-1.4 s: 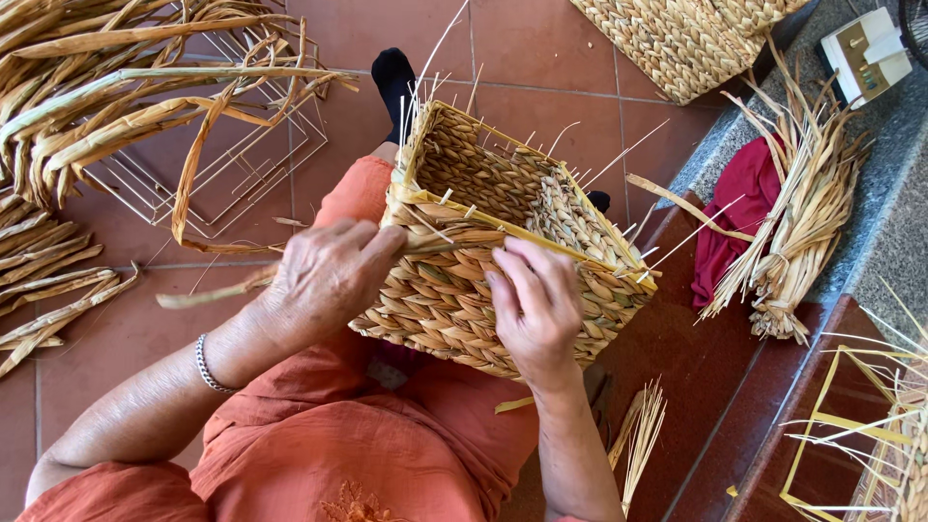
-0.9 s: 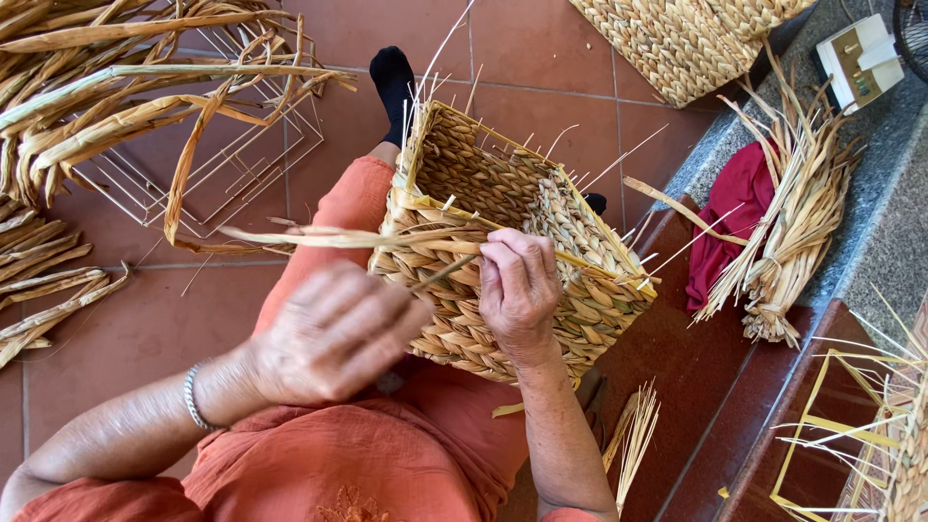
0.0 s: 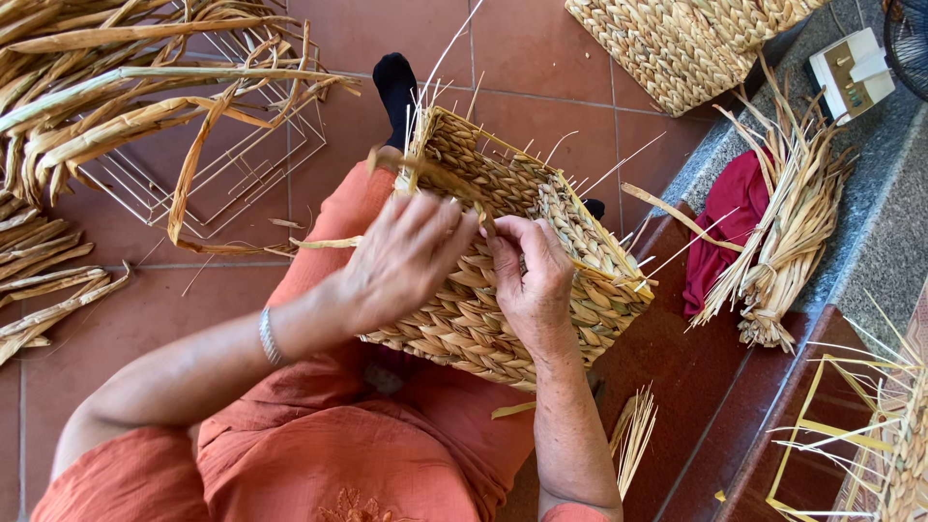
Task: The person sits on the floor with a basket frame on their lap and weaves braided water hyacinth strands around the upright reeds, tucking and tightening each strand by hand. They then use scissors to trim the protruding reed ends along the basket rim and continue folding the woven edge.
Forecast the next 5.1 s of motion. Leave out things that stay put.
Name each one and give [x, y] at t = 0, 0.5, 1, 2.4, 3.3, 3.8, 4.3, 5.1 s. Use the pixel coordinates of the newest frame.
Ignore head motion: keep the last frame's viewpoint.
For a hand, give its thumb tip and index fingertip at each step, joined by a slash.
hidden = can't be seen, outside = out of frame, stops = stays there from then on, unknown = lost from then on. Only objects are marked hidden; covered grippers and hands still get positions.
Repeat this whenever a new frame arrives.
woven rectangular basket: [496, 254] [497, 252] [490, 251] [486, 246] [485, 243] [486, 241] [483, 240] [482, 232]
pale water hyacinth strand: [336, 242] [336, 242] [336, 242] [342, 155] [377, 217] [396, 250] [404, 239] [426, 185]
tan water hyacinth strand: [435, 177] [395, 141] [339, 180] [399, 136] [401, 165] [311, 205] [352, 195] [301, 191]
left hand: [456, 255]/[479, 222] [453, 273]/[473, 245] [427, 232]/[421, 224] [429, 219]/[438, 197] [422, 245]/[450, 211] [415, 229]/[402, 221] [389, 247]/[376, 224] [393, 238]/[412, 205]
right hand: [489, 236]/[498, 225] [477, 228]/[477, 218] [472, 231]/[476, 224] [475, 227]/[478, 207] [467, 230]/[463, 209] [468, 219]/[469, 216] [461, 218]/[450, 213] [436, 245]/[443, 207]

